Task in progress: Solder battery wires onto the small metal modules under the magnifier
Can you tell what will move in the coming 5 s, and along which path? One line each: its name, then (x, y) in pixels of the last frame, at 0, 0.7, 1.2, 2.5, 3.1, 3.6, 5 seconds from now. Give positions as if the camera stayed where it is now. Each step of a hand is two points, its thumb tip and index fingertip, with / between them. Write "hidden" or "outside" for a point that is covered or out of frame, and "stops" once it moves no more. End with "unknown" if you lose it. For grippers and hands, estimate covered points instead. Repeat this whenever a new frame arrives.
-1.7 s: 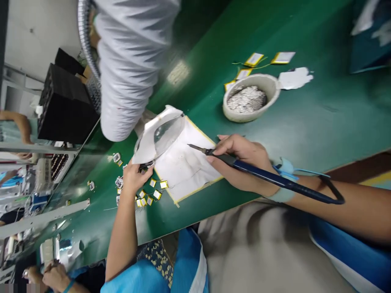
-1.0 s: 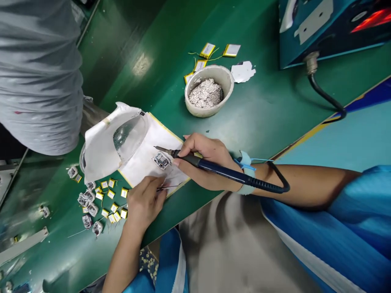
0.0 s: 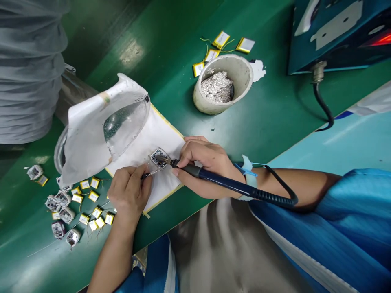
blue soldering iron: (223, 181) (231, 180) (234, 180) (232, 178) (226, 183) (229, 180) (228, 178)
black tweezers: (145, 176) (99, 202) (104, 198) (127, 180) (125, 174) (120, 177) (126, 177)
small yellow-edged battery: hidden hidden (103, 200) hidden hidden (148, 169) hidden
left hand: (144, 170)/(148, 165) (108, 195)/(101, 190) (117, 193)/(111, 189) (149, 165)/(146, 162) (146, 161)/(144, 159) (143, 163)/(134, 161) (149, 167)/(143, 166)
right hand: (174, 167)/(184, 170) (177, 164)/(189, 166) (181, 163)/(192, 166) (179, 163)/(189, 166) (177, 167)/(185, 168) (177, 164)/(188, 166) (179, 163)/(189, 166)

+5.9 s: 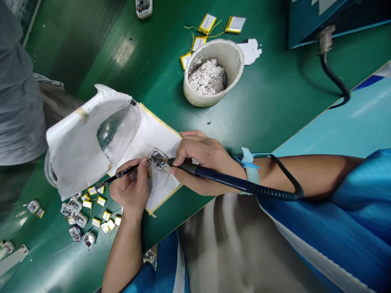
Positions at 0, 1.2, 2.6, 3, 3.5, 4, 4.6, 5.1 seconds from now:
blue soldering iron: (222, 178) (222, 169) (223, 177) (222, 178) (231, 168) (224, 170) (233, 173) (284, 170)
black tweezers: (122, 174) hidden (128, 185) (128, 185) hidden hidden hidden (159, 167)
small metal module: (158, 159) (127, 185) (160, 161) (160, 161) (160, 161) (94, 199) (36, 195) (36, 195)
small metal module: hidden hidden hidden hidden hidden hidden (65, 202) (154, 166)
small yellow-edged battery: (149, 173) (124, 199) hidden hidden (142, 168) (88, 218) (26, 193) (26, 193)
left hand: (142, 161)/(135, 158) (134, 186)/(123, 177) (147, 167)/(145, 165) (146, 167)/(146, 165) (136, 176)/(140, 167) (99, 200)/(89, 192) (74, 202)/(71, 196) (161, 171)/(160, 159)
right hand: (171, 165)/(181, 166) (171, 158)/(181, 158) (173, 166)/(181, 169) (172, 167)/(181, 170) (178, 156)/(191, 159) (176, 160)/(186, 160) (173, 161)/(182, 161) (217, 151)/(236, 145)

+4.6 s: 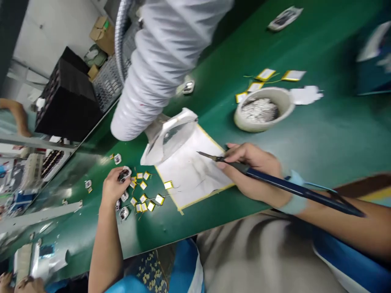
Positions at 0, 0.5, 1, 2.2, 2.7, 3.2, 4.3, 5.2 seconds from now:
blue soldering iron: (274, 181) (325, 183) (277, 171) (262, 184) (282, 186) (276, 185) (272, 184) (268, 185)
black tweezers: hidden (200, 169) hidden (190, 176) (198, 203) (141, 177) (175, 168) (173, 168)
small metal module: (125, 174) (197, 165) (203, 163) stops
left hand: (128, 177)/(127, 172) (201, 173)/(202, 163) (188, 175)/(192, 171) (190, 173)/(193, 168) (187, 186)/(189, 181) (155, 174)/(150, 174) (191, 165)/(188, 162) (191, 164)/(188, 162)
right hand: (218, 162)/(226, 163) (260, 159)/(278, 155) (232, 157)/(249, 152) (214, 169)/(223, 172) (217, 168)/(228, 169) (219, 165)/(230, 168) (220, 165)/(228, 168) (217, 168)/(226, 169)

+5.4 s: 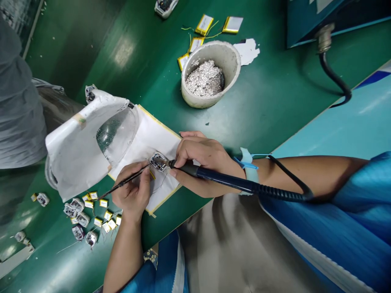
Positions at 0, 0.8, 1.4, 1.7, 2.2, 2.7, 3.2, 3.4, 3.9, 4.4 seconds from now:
blue soldering iron: (225, 179) (222, 180) (223, 175) (223, 175) (223, 178) (230, 172) (228, 173) (214, 174) (219, 177) (236, 169)
black tweezers: (125, 181) (126, 180) (126, 188) (122, 176) (122, 173) (121, 171) (135, 185) (135, 181) (136, 171) (136, 161)
small metal module: (159, 161) (159, 161) (159, 161) (159, 161) (159, 161) (159, 161) (143, 192) (79, 201) (43, 200) (43, 200)
small metal module: hidden hidden hidden hidden hidden hidden hidden hidden (69, 218) (141, 166)
small yellow-edged battery: (152, 174) (152, 174) (152, 174) (152, 174) (152, 174) (152, 174) (101, 203) (79, 216) (36, 199) (36, 199)
left hand: (147, 168)/(142, 166) (147, 165)/(144, 164) (146, 176)/(142, 177) (143, 165)/(137, 165) (143, 162)/(136, 162) (140, 163)/(135, 162) (146, 194)/(141, 182) (91, 199)/(81, 193) (79, 216)/(69, 205) (149, 163)/(141, 161)
right hand: (172, 168)/(181, 169) (172, 169)/(180, 169) (172, 163)/(183, 167) (172, 164)/(182, 166) (172, 168)/(181, 168) (173, 162)/(186, 164) (174, 163)/(186, 162) (169, 169)/(185, 163) (170, 168)/(181, 165) (179, 155)/(193, 157)

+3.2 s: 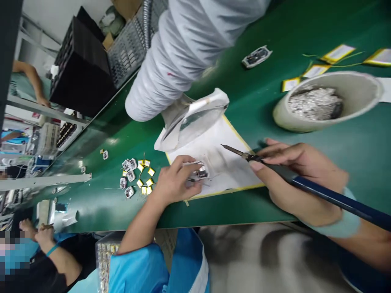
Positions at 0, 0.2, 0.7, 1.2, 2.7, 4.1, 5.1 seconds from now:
blue soldering iron: (315, 189) (295, 184) (298, 189) (330, 190) (309, 191) (334, 202) (317, 194)
black tweezers: (191, 165) (192, 162) (196, 155) (200, 148) (203, 168) (214, 182) (194, 174)
small metal module: (199, 172) (150, 155) (137, 144) stops
small metal module: hidden hidden (131, 165) (201, 153) (221, 158) stops
small yellow-edged battery: (161, 165) (144, 165) (132, 142) stops
small yellow-edged battery: (173, 186) (173, 186) (173, 186) (173, 186) (173, 186) (173, 186) (204, 169)
left hand: (196, 177)/(198, 165) (152, 160)/(149, 151) (134, 168)/(132, 157) (210, 154)/(202, 150) (202, 165)/(208, 161) (207, 177)/(209, 173) (199, 170)/(205, 161)
right hand: (246, 160)/(261, 164) (240, 162)/(257, 165) (238, 162)/(252, 165) (261, 153)/(277, 159) (238, 163)/(254, 166) (240, 166)/(255, 169) (249, 161)/(268, 165)

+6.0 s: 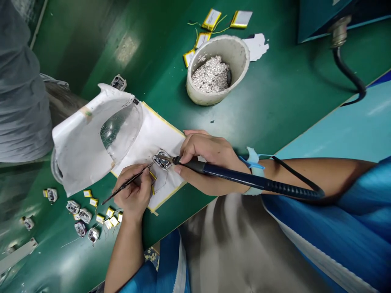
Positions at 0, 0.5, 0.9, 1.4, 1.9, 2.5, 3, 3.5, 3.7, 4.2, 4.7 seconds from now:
black tweezers: (127, 184) (129, 182) (128, 183) (129, 184) (129, 180) (128, 180) (129, 179) (129, 177) (128, 175) (134, 183) (129, 185)
left hand: (147, 169)/(142, 168) (147, 169)/(143, 169) (150, 169)/(144, 167) (152, 168)/(148, 168) (150, 165)/(147, 164) (149, 166)/(145, 166) (150, 165)/(146, 163) (150, 162)/(147, 162) (150, 161)/(147, 164) (156, 168)/(150, 167) (151, 168)/(146, 168)

